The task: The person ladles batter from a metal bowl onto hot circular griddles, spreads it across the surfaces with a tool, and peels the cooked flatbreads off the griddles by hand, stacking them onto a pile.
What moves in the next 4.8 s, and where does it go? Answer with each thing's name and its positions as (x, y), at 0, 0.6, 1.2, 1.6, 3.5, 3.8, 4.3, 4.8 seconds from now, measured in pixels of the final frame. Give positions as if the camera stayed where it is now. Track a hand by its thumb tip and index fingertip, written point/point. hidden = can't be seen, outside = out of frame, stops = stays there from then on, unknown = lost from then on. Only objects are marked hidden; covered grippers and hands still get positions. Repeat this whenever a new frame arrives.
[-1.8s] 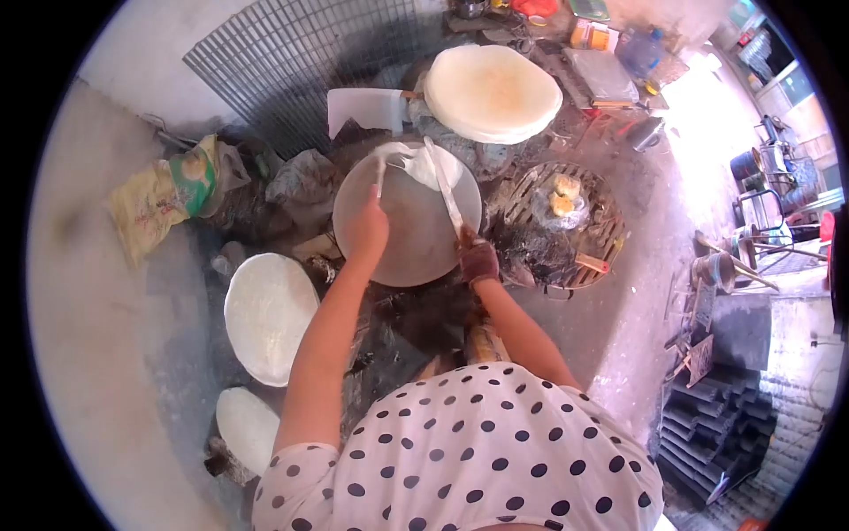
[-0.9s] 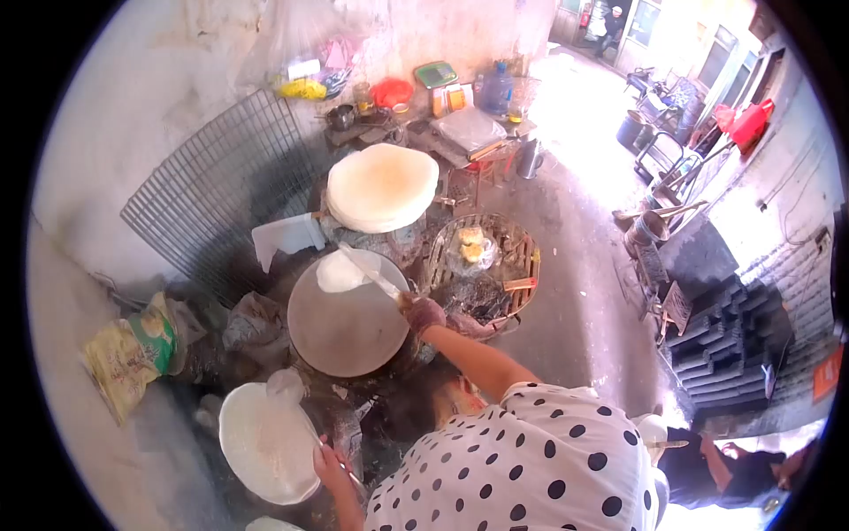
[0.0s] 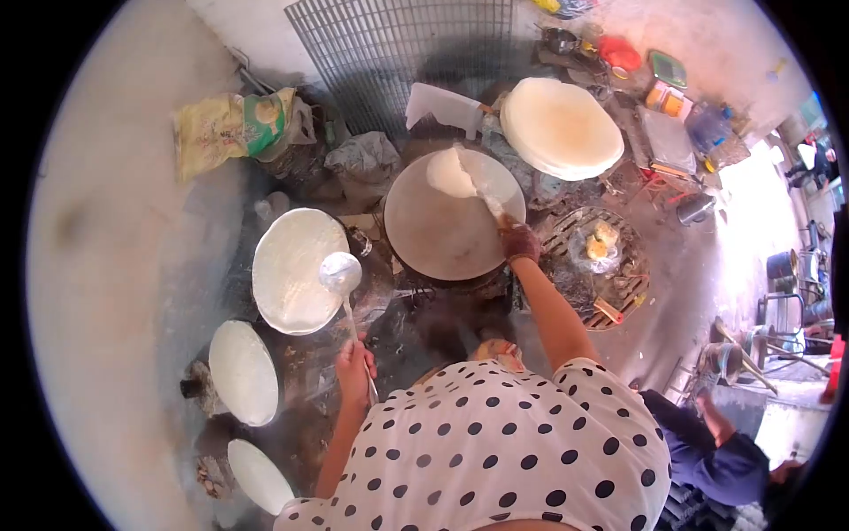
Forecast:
metal ladle: (345, 293) (354, 316) (363, 316) (368, 318) (335, 386) (340, 374) (389, 337) (417, 330)
long wooden spreader: (488, 199) (457, 208) (458, 203) (444, 213) (472, 279) (453, 286) (476, 285) (519, 258)
left hand: (360, 343)/(366, 337) (376, 358)/(380, 352) (383, 353)/(387, 347) (391, 354)/(395, 349) (352, 421)/(357, 414) (357, 412)/(362, 404) (406, 379)/(409, 371) (439, 373)/(440, 364)
right hand: (499, 230)/(507, 219) (487, 228)/(488, 217) (493, 217)/(496, 209) (493, 220)/(488, 210) (478, 310)/(482, 312) (467, 305)/(471, 307) (507, 302)/(510, 303) (537, 279)/(533, 277)

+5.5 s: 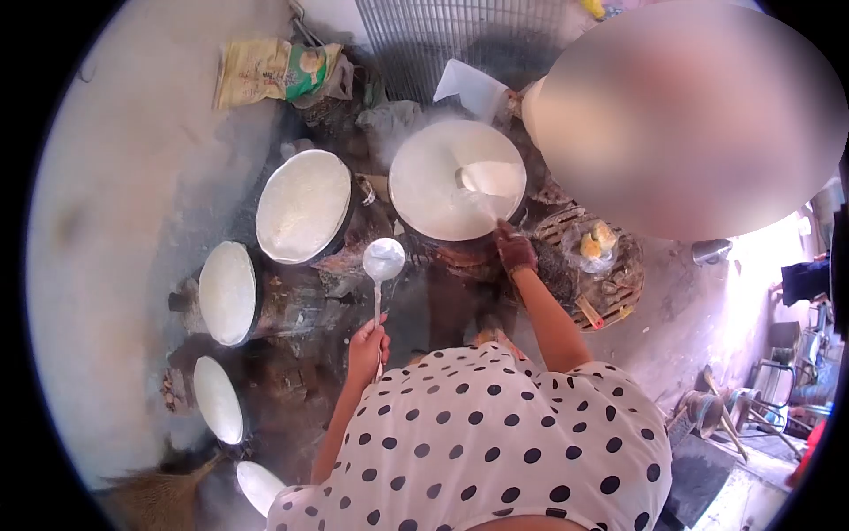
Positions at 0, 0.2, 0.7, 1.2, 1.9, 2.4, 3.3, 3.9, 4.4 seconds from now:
metal ladle: (378, 281) (379, 279) (412, 256) (436, 203) (366, 292) (267, 330) (267, 358) (267, 352) (273, 339)
long wooden spreader: (495, 220) (493, 223) (501, 212) (473, 228) (511, 222) (301, 241) (250, 243) (248, 235) (241, 172)
thin round flatbread: (304, 206) (304, 206) (304, 206) (304, 206) (304, 206) (304, 206) (304, 206) (292, 211) (289, 187)
left hand: (380, 329)/(385, 317) (381, 327)/(387, 316) (405, 293)/(412, 286) (443, 223)/(447, 232) (368, 323)/(378, 316) (288, 363)/(290, 352) (283, 383)/(287, 372) (281, 379)/(286, 369) (285, 368)/(292, 357)
right hand: (501, 236)/(503, 218) (503, 244)/(504, 233) (512, 229)/(512, 223) (489, 258)/(487, 245) (506, 254)/(507, 240) (316, 254)/(321, 242) (273, 243)/(277, 235) (264, 222)/(267, 217) (267, 185)/(278, 171)

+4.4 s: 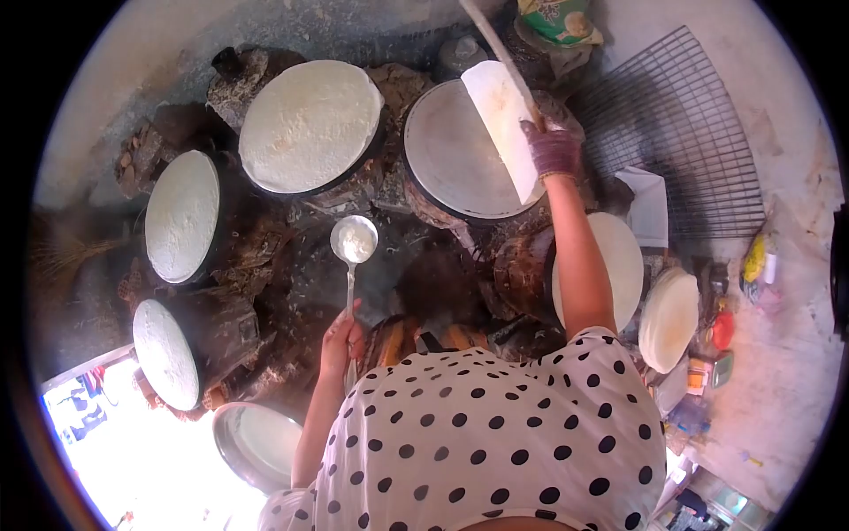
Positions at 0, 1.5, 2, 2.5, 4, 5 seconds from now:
metal ladle: (352, 264) (595, 274) (604, 336) (591, 388) (328, 156) (581, 182)
long wooden spreader: (511, 69) hidden (637, 368) (556, 415) (326, 217) (539, 220)
thin round flatbread: (504, 126) (665, 319) stops
dark greasy rag: (596, 400) (596, 400) (596, 400) (596, 400) (515, 144) (567, 357)
left hand: (347, 316)/(358, 304) (572, 305)/(572, 301) (570, 363)/(570, 349) (564, 419)/(564, 404) (330, 210)/(332, 200) (543, 208)/(534, 223)
right hand: (523, 123)/(539, 121) (659, 363)/(655, 363) (605, 392)/(613, 387) (563, 429)/(576, 418) (510, 150)/(510, 140) (568, 371)/(568, 358)

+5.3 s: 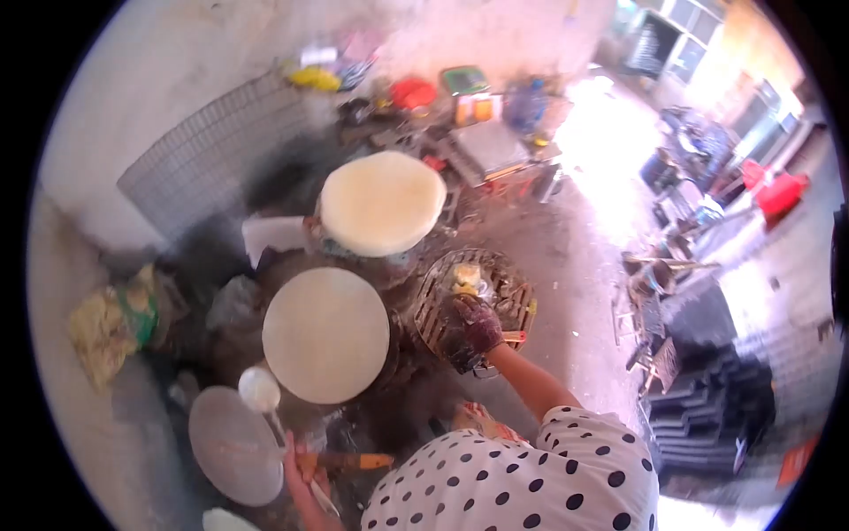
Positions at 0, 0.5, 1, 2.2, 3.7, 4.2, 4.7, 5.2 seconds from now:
metal ladle: (271, 412) (334, 401) (322, 529) outside (274, 525) (293, 435) outside outside
long wooden spreader: (308, 459) (366, 447) outside outside outside (344, 471) outside outside
thin round flatbread: (229, 522) (229, 522) (229, 522) outside (376, 237) (366, 191) (351, 258) hidden
left hand: (290, 451)/(293, 435) (358, 439)/(354, 422) outside/(352, 529) outside outside (331, 469)/(324, 452) (418, 528)/(411, 520) outside
right hand: (465, 324)/(457, 301) (499, 340)/(486, 337) outside (220, 518)/(210, 501) (392, 186)/(390, 179) (377, 232)/(372, 230) (410, 504)/(409, 501) outside

